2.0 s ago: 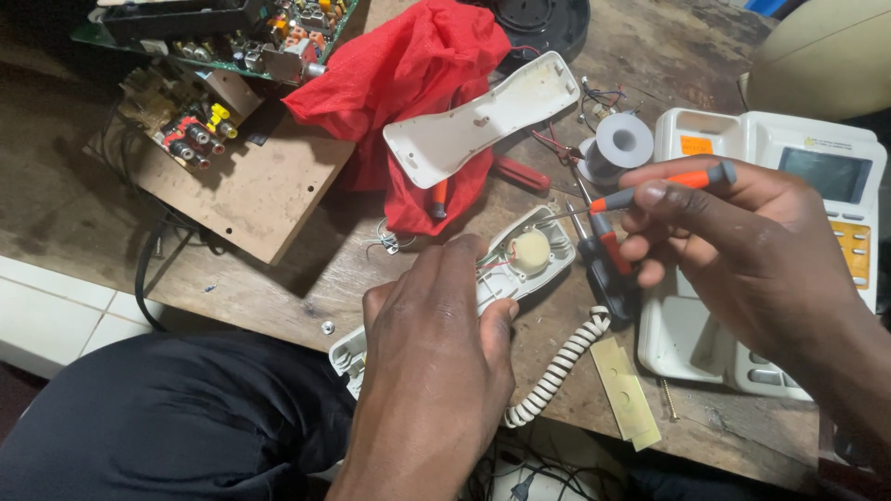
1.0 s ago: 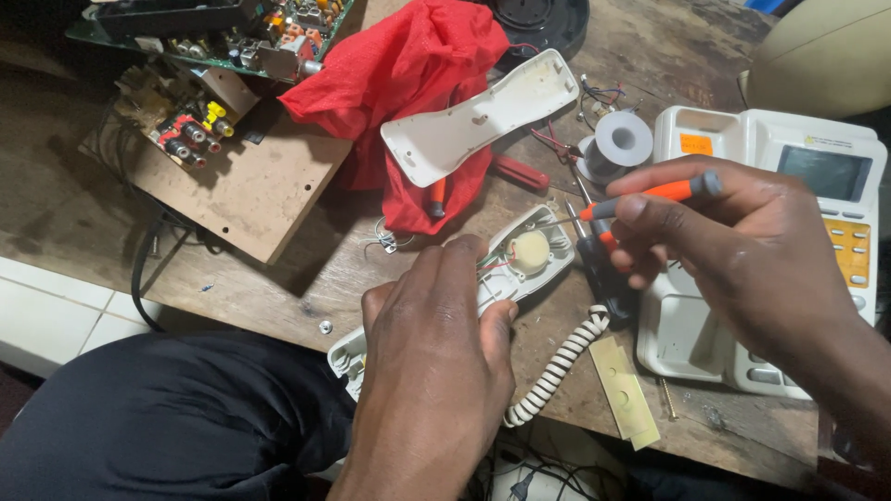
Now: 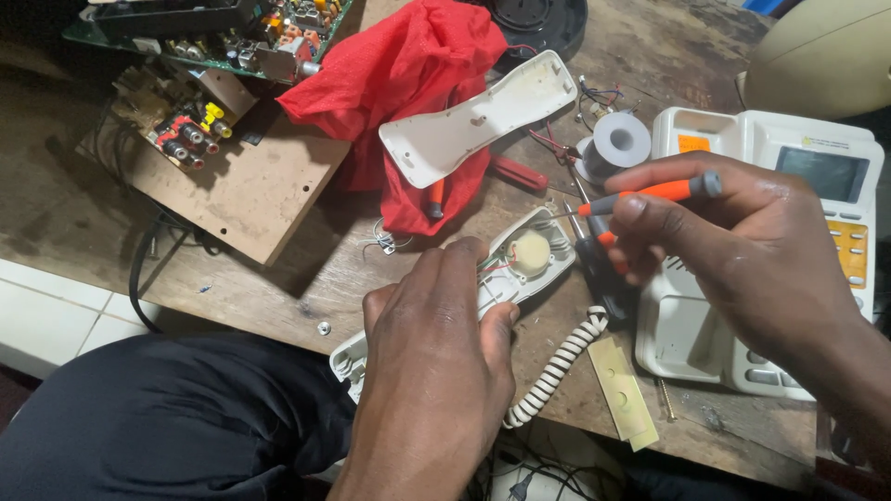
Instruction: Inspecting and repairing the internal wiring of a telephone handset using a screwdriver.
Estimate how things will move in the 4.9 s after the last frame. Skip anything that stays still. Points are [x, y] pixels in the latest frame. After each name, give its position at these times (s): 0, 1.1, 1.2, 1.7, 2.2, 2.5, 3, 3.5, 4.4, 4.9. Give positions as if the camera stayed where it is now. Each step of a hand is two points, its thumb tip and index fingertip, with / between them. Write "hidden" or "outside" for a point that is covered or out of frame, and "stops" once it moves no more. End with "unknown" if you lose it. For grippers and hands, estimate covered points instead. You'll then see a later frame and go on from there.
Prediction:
open white telephone handset body: [457, 299] [454, 297] [454, 297] [453, 294] [455, 299] [459, 309] [463, 318] [460, 320] [443, 318] [457, 313]
small orange and grey screwdriver: [638, 198] [645, 209] [645, 211] [640, 216] [621, 224] [578, 233] [551, 233] [565, 235] [587, 221] [621, 182]
round cream speaker capsule: [529, 252] [529, 252] [529, 252] [529, 252] [529, 252] [530, 255] [531, 260] [532, 264] [513, 266] [516, 266]
left hand: [506, 317]/[486, 252] [506, 307]/[484, 251] [507, 305]/[484, 249] [504, 306]/[482, 246] [507, 324]/[494, 264] [512, 330]/[496, 277] [515, 330]/[493, 268] [513, 325]/[491, 275] [516, 300]/[506, 243] [512, 301]/[503, 242]
right hand: [616, 208]/[613, 197] [647, 226]/[628, 205] [647, 231]/[629, 207] [645, 240]/[622, 218] [604, 247]/[575, 238] [538, 239]/[564, 258] [551, 250]/[593, 268] [544, 275]/[551, 253] [541, 236]/[523, 248] [568, 244]/[592, 224]

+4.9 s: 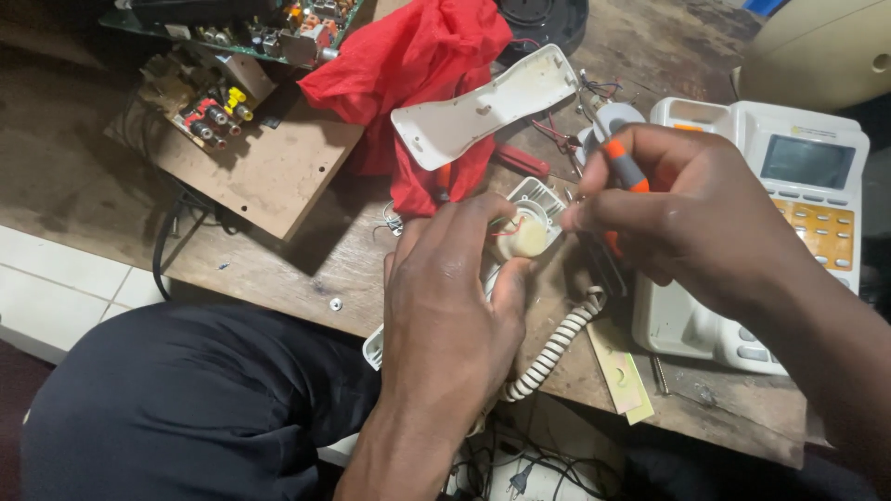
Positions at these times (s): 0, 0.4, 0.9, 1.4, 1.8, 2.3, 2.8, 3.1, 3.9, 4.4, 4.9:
open white telephone handset body: [469, 276] [467, 276] [489, 279] [445, 257] [464, 251] [464, 233] [464, 233] [464, 233] [433, 245] stops
small orange and grey screwdriver: [621, 160] [587, 195] [561, 203] [538, 221] [565, 204] [637, 154] [606, 192] [560, 220] stops
round cream speaker capsule: [523, 235] [517, 233] [531, 219] [520, 232] hidden hidden hidden hidden [521, 231] stops
left hand: [518, 273]/[511, 216] [521, 257]/[504, 216] [518, 299]/[497, 217] [459, 297]/[489, 257] [506, 233]/[504, 223] [590, 206]/[626, 173] [561, 149]/[571, 164] [574, 171]/[580, 196] [484, 324]/[503, 272] [475, 275]/[501, 262] [498, 298]/[503, 265]
right hand: [571, 219]/[594, 200] [516, 245]/[535, 238] [535, 228]/[558, 238] [526, 244]/[534, 228] [538, 240]/[558, 203] [598, 203]/[599, 173] [600, 196]/[604, 167] [593, 183]/[596, 168] [560, 227]/[568, 235] [542, 217]/[577, 241] [538, 218]/[535, 211]

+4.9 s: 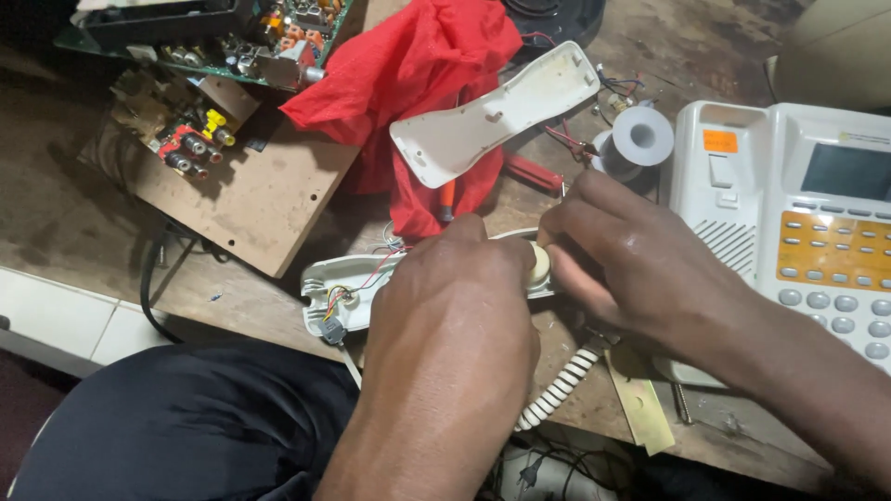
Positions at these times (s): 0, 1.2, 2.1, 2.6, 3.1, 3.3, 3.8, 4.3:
black-handled screwdriver: [632, 288] [632, 288] [632, 288] [607, 249] [658, 208] [658, 199] [639, 203] [577, 237]
left hand: [510, 337]/[514, 299] [491, 317]/[521, 292] [501, 330]/[518, 292] [501, 317]/[521, 292] [514, 290]/[522, 277] [511, 298]/[526, 273] [503, 301]/[520, 290] [515, 308]/[532, 282]
right hand: [553, 248]/[549, 239] [557, 228]/[560, 241] [569, 236]/[551, 235] [607, 279]/[657, 297] [648, 206]/[646, 202] [632, 205]/[639, 193] [610, 216]/[617, 201] [612, 264]/[529, 223]

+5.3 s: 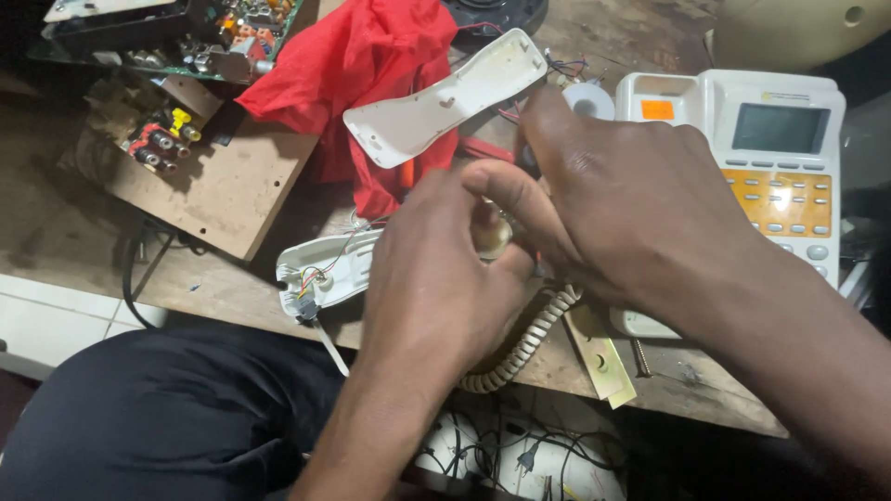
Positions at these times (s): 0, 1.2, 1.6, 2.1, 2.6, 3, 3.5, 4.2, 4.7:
open white telephone handset body: [406, 256] [425, 258] [432, 258] [421, 255] stops
black-handled screwdriver: [523, 160] [558, 163] [557, 167] [553, 156] [553, 162] [552, 174] [562, 157] [560, 170] [543, 174]
left hand: [535, 242]/[504, 204] [529, 202]/[541, 164] [564, 190]/[560, 151] [560, 220]/[541, 146] [550, 194]/[560, 169] [537, 216]/[540, 191] [521, 212]/[570, 166] [569, 190]/[560, 162] [516, 238]/[527, 188]
right hand: [471, 176]/[553, 161] [510, 143]/[605, 157] [561, 189]/[512, 165] [524, 139]/[602, 189] [529, 180]/[547, 164] [491, 166]/[590, 183] [507, 166]/[587, 159] [535, 196]/[522, 164] [496, 160]/[583, 169]

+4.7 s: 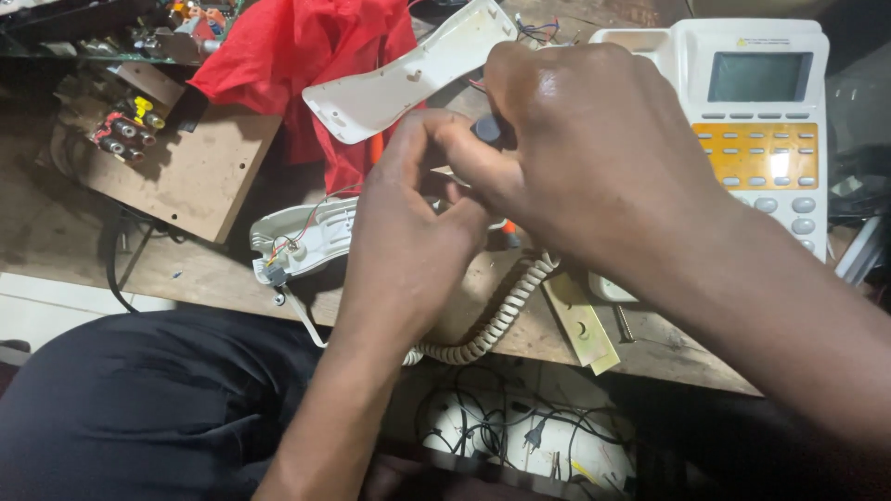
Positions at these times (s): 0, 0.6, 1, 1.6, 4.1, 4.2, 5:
open white telephone handset body: [377, 228] [379, 228] [382, 227] [380, 225] [370, 230] [371, 230] [354, 234]
black-handled screwdriver: [487, 134] [488, 122] [501, 127] [510, 126] [463, 148] [464, 147] [106, 82]
left hand: [471, 203]/[478, 151] [502, 152]/[514, 140] [497, 170]/[503, 135] [482, 178]/[508, 136] [485, 169]/[469, 149] [488, 166]/[471, 154] [58, 58]/[151, 35]
right hand: [446, 125]/[535, 128] [474, 142]/[496, 106] [447, 105]/[538, 124] [478, 149]/[487, 128] [819, 387]/[761, 369] [719, 416]/[671, 398] [256, 332]/[271, 350]

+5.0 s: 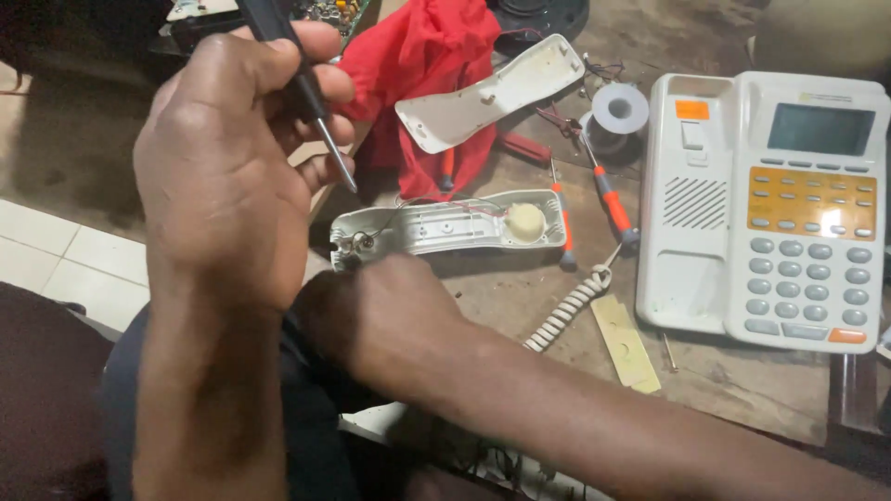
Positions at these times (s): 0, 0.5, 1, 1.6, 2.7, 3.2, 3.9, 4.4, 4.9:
open white telephone handset body: [448, 228] [448, 228] [449, 218] [450, 228] [453, 223] [458, 214] [468, 217] [458, 229] [509, 291]
black-handled screwdriver: [295, 77] [345, 77] [485, 189] [490, 216] [503, 205] [499, 173] [473, 169] [472, 204] [491, 216]
left hand: [275, 56]/[330, 44] [359, 96]/[394, 78] [494, 237]/[492, 183] [490, 251]/[476, 215] [511, 246]/[484, 201] [559, 182]/[553, 189] [487, 198]/[479, 180] [490, 247]/[456, 223] [504, 234]/[481, 233]
right hand: [332, 307]/[344, 324] [376, 378]/[411, 358] [589, 224]/[595, 220] [590, 243]/[574, 243] [543, 220]/[541, 219] [558, 199]/[560, 190] [549, 219]/[551, 221] [564, 219]/[572, 214] [550, 212]/[555, 207]

